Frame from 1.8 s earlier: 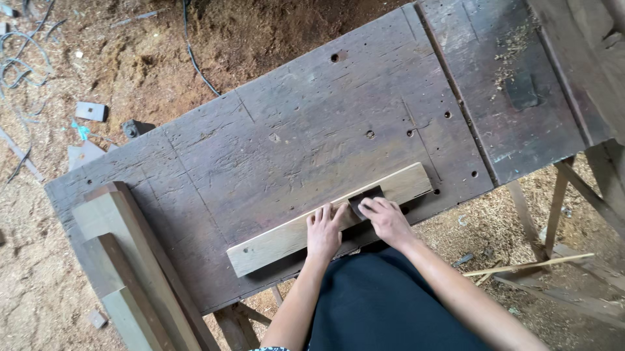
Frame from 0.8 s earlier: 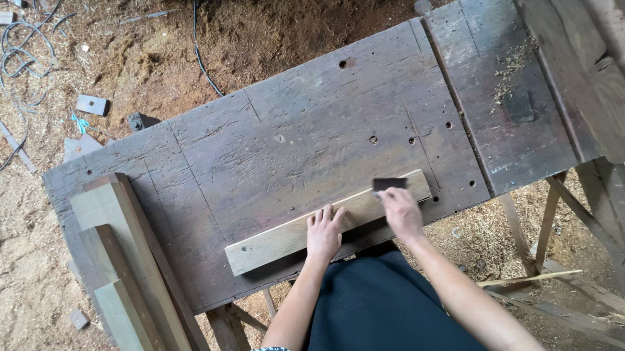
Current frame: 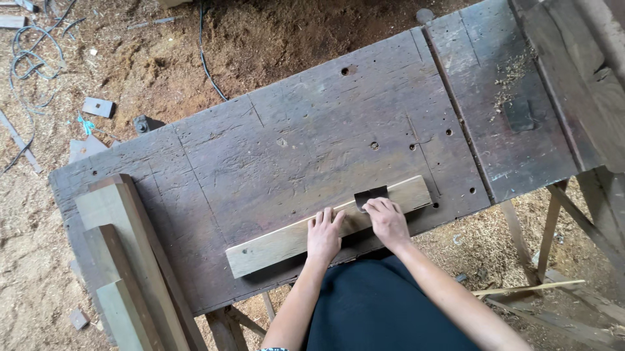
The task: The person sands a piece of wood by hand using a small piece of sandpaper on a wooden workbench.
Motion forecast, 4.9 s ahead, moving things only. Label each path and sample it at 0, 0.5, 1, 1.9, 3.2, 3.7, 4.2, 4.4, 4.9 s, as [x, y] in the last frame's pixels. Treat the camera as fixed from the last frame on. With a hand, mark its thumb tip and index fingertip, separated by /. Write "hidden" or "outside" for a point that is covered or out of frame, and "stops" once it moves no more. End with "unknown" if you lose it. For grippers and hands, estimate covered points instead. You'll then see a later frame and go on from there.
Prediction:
small dark piece of sandpaper: [371, 198] [394, 185] [404, 181] [382, 208] [411, 190] [379, 200] [390, 195] [381, 197] [390, 191]
right hand: [370, 213]/[366, 209] [392, 196]/[387, 196] [397, 191]/[395, 188] [380, 220]/[374, 218] [400, 200]/[402, 182] [375, 214]/[370, 193] [391, 209]/[386, 189] [380, 215]/[376, 194] [388, 206]/[387, 186]

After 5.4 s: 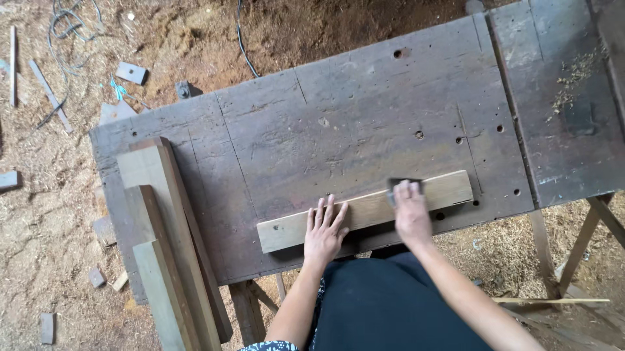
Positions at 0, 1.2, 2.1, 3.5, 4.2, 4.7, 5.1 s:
small dark piece of sandpaper: [405, 189] [380, 190] [376, 197] [359, 202] [381, 195] [353, 209] [371, 202]
left hand: [348, 229]/[346, 202] [340, 226]/[332, 200] [338, 238]/[329, 202] [338, 236]/[329, 199] [341, 236]/[333, 199] stops
right hand: [401, 198]/[400, 183] [384, 204]/[376, 187] [381, 210]/[371, 197] [375, 214]/[355, 194] [387, 211]/[380, 192] [359, 221]/[349, 213] [369, 211]/[363, 214]

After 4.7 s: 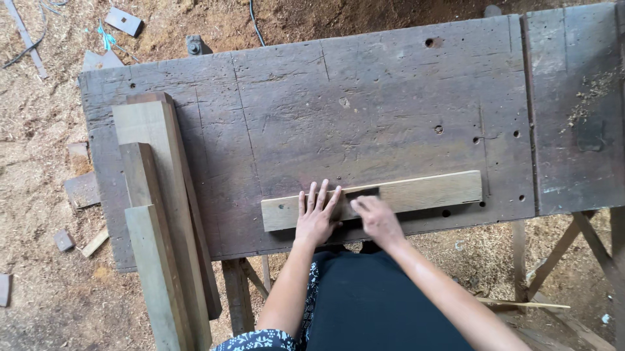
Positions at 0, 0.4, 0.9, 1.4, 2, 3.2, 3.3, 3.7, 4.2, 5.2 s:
small dark piece of sandpaper: [360, 200] [378, 196] [392, 188] [359, 211] [413, 206] [365, 190] [361, 193] [418, 185] [379, 192] [356, 193]
pale wooden plank with a small hole: [371, 200] [374, 203] [369, 202] [374, 201] [372, 202] [373, 199] [380, 199] [373, 200] [367, 201] [385, 194]
left hand: [341, 225]/[339, 187] [341, 228]/[341, 190] [336, 227]/[337, 189] [337, 226]/[340, 188] [338, 227]/[337, 190] [322, 230]/[309, 192] [325, 230]/[314, 191] [322, 232]/[311, 192] [330, 225]/[328, 197] [320, 226]/[315, 191]
right hand: [365, 213]/[356, 204] [375, 204]/[368, 207] [390, 200]/[386, 190] [361, 225]/[353, 217] [405, 214]/[398, 206] [368, 207]/[358, 190] [361, 211]/[350, 193] [410, 194]/[404, 182] [372, 208]/[366, 193] [359, 213]/[351, 198]

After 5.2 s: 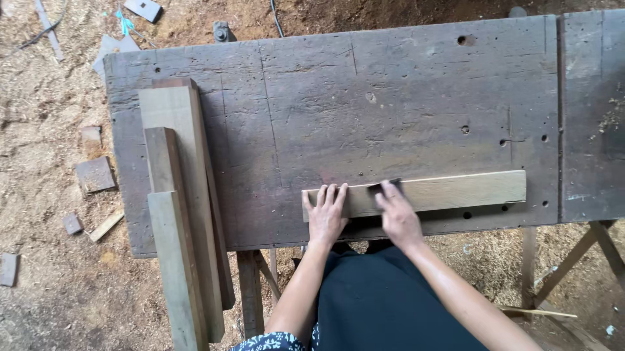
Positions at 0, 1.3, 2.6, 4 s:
small dark piece of sandpaper: [385, 191] [400, 194] [365, 197] [398, 196]
pale wooden plank with a small hole: [414, 195] [454, 197] [449, 194] [452, 198]
left hand: [343, 221]/[343, 186] [357, 222]/[345, 183] [350, 221]/[344, 184] [354, 222]/[358, 186]
right hand: [386, 212]/[379, 196] [389, 210]/[385, 191] [367, 211]/[358, 198] [404, 213]/[392, 199]

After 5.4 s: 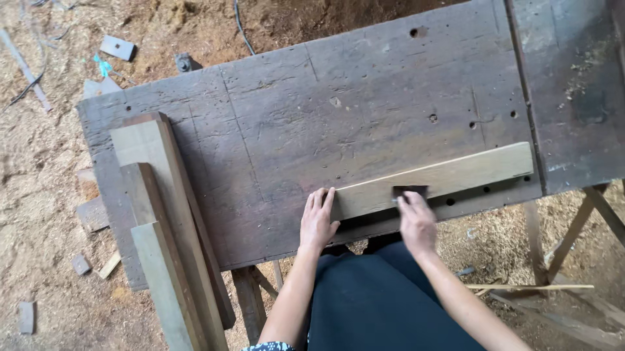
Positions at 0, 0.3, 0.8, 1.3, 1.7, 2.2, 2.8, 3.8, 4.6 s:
small dark piece of sandpaper: [409, 195] [387, 205] [403, 187] [365, 196] [345, 202] [342, 184] [352, 175] [342, 201] [342, 201]
left hand: [336, 225]/[331, 188] [337, 225]/[331, 188] [335, 226]/[330, 190] [335, 226]/[330, 189] [335, 226]/[318, 190] [327, 226]/[313, 188] [329, 224]/[317, 186] [320, 223]/[313, 188] [319, 223]/[316, 188]
right hand: [401, 211]/[395, 199] [383, 215]/[377, 207] [391, 200]/[386, 191] [361, 211]/[353, 196] [349, 215]/[338, 206] [347, 206]/[336, 195] [347, 195]/[342, 190] [345, 216]/[333, 205] [351, 215]/[337, 205]

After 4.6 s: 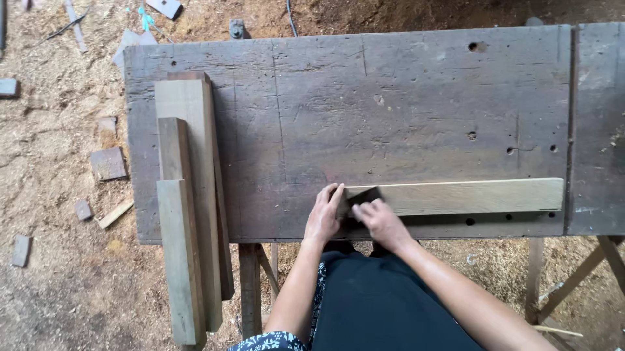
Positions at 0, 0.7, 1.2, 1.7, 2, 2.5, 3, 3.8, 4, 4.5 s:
small dark piece of sandpaper: [364, 201] [386, 205] [372, 197] [351, 198] [365, 200] [364, 208] [401, 196] [435, 208] [404, 212] [414, 199]
left hand: [335, 217]/[341, 182] [343, 224]/[342, 180] [341, 224]/[335, 183] [336, 220]/[331, 183] [339, 220]/[330, 184] [340, 221]/[331, 184] [350, 228]/[346, 184] [352, 221]/[352, 183] stops
right hand: [371, 217]/[358, 204] [385, 219]/[376, 208] [374, 216]/[369, 196] [348, 215]/[335, 199] [364, 215]/[349, 198] [374, 219]/[360, 205] [402, 215]/[391, 198] [426, 224]/[419, 206] [410, 224]/[400, 209] [412, 215]/[407, 197]

